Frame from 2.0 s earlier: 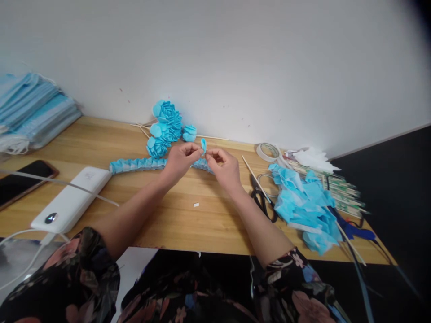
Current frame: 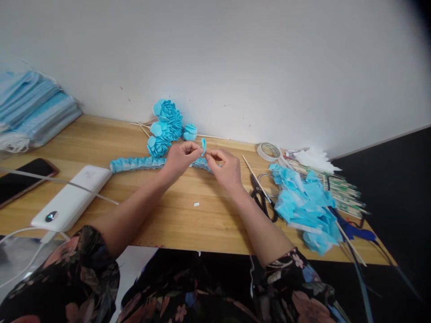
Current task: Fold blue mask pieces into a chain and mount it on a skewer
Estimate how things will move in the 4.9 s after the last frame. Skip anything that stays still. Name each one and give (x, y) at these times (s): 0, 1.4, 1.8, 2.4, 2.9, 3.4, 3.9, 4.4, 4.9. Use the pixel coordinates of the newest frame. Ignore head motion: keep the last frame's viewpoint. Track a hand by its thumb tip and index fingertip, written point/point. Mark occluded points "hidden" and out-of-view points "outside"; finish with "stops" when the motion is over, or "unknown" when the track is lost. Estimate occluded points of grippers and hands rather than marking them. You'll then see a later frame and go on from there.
small folded blue mask petal: (204, 144) (202, 142) (206, 145) (214, 158) (252, 146) (259, 145) (241, 155) (233, 159) (233, 160)
chain of folded blue mask petals: (160, 162) (160, 162) (160, 162) (160, 162) (160, 162) (167, 161) stops
left hand: (204, 152)/(199, 156) (195, 147)/(193, 150) (200, 149)/(197, 153) (209, 160)/(206, 162) (225, 157)/(225, 160) (221, 170)/(222, 173) (224, 151)/(222, 150) (229, 153)/(230, 152) (229, 153)/(232, 152)
right hand: (208, 156)/(203, 158) (203, 196)/(197, 201) (213, 182)/(205, 181) (219, 157)/(218, 162) (260, 146)/(259, 153) (266, 145)/(263, 152) (248, 155)/(246, 161) (239, 159)/(239, 166) (238, 159)/(238, 166)

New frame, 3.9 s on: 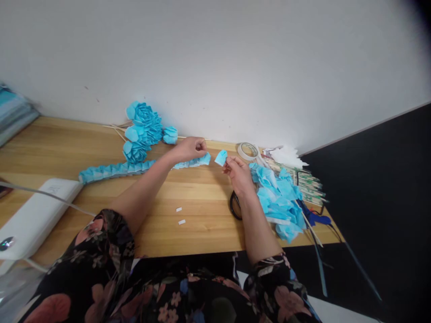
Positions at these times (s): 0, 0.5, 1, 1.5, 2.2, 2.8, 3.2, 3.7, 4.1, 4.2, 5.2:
small folded blue mask petal: (221, 158) (213, 162) (213, 162) (213, 163) (213, 160) (213, 160) (214, 161) (214, 161) (213, 160) (213, 161) hidden
left hand: (205, 153)/(203, 153) (210, 156)/(211, 155) (210, 156)/(213, 155) (215, 154)/(214, 155) (212, 154)/(213, 153) (212, 155)/(213, 154) (212, 155)/(214, 154) (211, 161)/(217, 154) (207, 160)/(216, 154) (207, 159)/(216, 154) (212, 171)/(221, 166)
right hand: (227, 158)/(226, 164) (219, 162)/(219, 168) (218, 162)/(219, 168) (217, 162)/(218, 168) (209, 165)/(208, 163) (208, 166)/(208, 167) (207, 165)/(208, 165) (207, 166)/(208, 168) (208, 167)/(207, 168) (207, 167)/(207, 168) (229, 158)/(222, 157)

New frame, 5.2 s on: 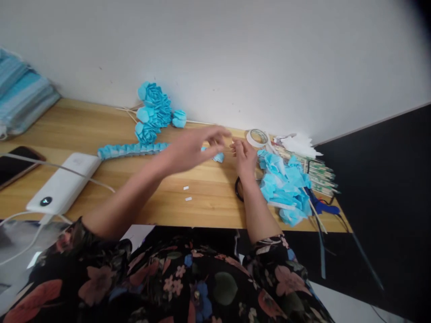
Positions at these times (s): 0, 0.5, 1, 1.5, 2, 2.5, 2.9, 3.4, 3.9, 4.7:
chain of folded blue mask petals: (159, 148) (159, 148) (159, 148) (159, 148) (159, 148) (159, 148) (159, 148) (159, 148) (161, 149) (169, 152)
white power bank with cable: (65, 182) (65, 182) (65, 182) (65, 182) (78, 172) (54, 170) (70, 157) (61, 165) stops
white tape backing scrap: (189, 198) (189, 198) (186, 185) (181, 188) (176, 192) stops
left hand: (219, 150)/(228, 146) (182, 249)/(187, 254) (180, 248)/(184, 247) (157, 250)/(164, 247) (92, 182)/(71, 158) (66, 179)/(40, 154) (83, 167)/(60, 138) (100, 163)/(103, 146) (128, 190)/(134, 184) (127, 189)/(137, 186)
right hand: (237, 142)/(230, 142) (192, 205)/(184, 185) (188, 173)/(185, 166) (174, 181)/(167, 182) (197, 191)/(190, 191) (194, 191)/(189, 192) (192, 194)/(186, 196) (191, 194)/(185, 196) (202, 164)/(199, 151) (202, 158)/(197, 146)

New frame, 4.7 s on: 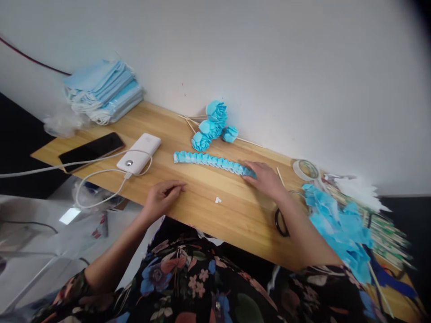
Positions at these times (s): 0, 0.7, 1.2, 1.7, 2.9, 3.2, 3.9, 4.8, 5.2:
chain of folded blue mask petals: (214, 161) (236, 166) (230, 164) stops
left hand: (180, 186)/(185, 186) (176, 152)/(176, 156) (181, 148)/(180, 151) (185, 154)/(180, 162) (180, 156)/(180, 162) stops
right hand: (245, 175)/(242, 162) (193, 151)/(184, 145) (186, 149)/(178, 141) (193, 146)/(187, 138) (186, 150)/(185, 154) (186, 151)/(186, 155) (188, 151)/(186, 155) stops

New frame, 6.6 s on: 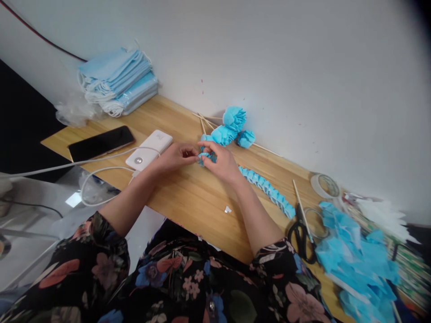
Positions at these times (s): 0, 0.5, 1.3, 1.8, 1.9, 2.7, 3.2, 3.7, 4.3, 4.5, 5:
chain of folded blue mask petals: (244, 172) (245, 173) (246, 174) (246, 174) (246, 173) (250, 175) (256, 179) (253, 176) stops
right hand: (203, 156)/(196, 146) (207, 155)/(199, 144) (203, 159)/(201, 163) (201, 159)/(201, 163) (201, 160)/(201, 164) (207, 157)/(204, 162) (211, 152)/(205, 145) (204, 158)/(201, 160) (206, 155)/(201, 157) (206, 157)/(199, 158) (206, 151)/(206, 154)

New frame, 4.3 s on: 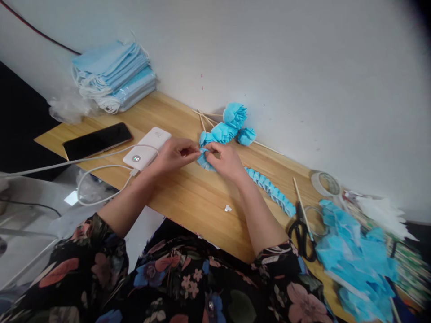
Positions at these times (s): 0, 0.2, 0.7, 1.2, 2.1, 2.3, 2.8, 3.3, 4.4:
chain of folded blue mask petals: (250, 172) (252, 174) (251, 173) (250, 173) (248, 173) (248, 173) (249, 173) (249, 175) (243, 179)
white tape backing scrap: hidden hidden hidden hidden hidden hidden (193, 152) (179, 176) (225, 213)
left hand: (200, 153)/(196, 156) (200, 153)/(197, 156) (200, 151)/(195, 157) (196, 152)/(197, 154) (195, 152)/(193, 154) (194, 153)/(194, 155) (191, 155)/(191, 158) (174, 179)/(172, 183) (207, 212)/(205, 217)
right hand: (206, 153)/(201, 154) (206, 155)/(199, 156) (206, 149)/(206, 151) (206, 151)/(200, 152) (203, 153)/(196, 153) (203, 153)/(197, 152) (205, 152)/(198, 151) (199, 153)/(193, 154) (228, 216)/(222, 212)

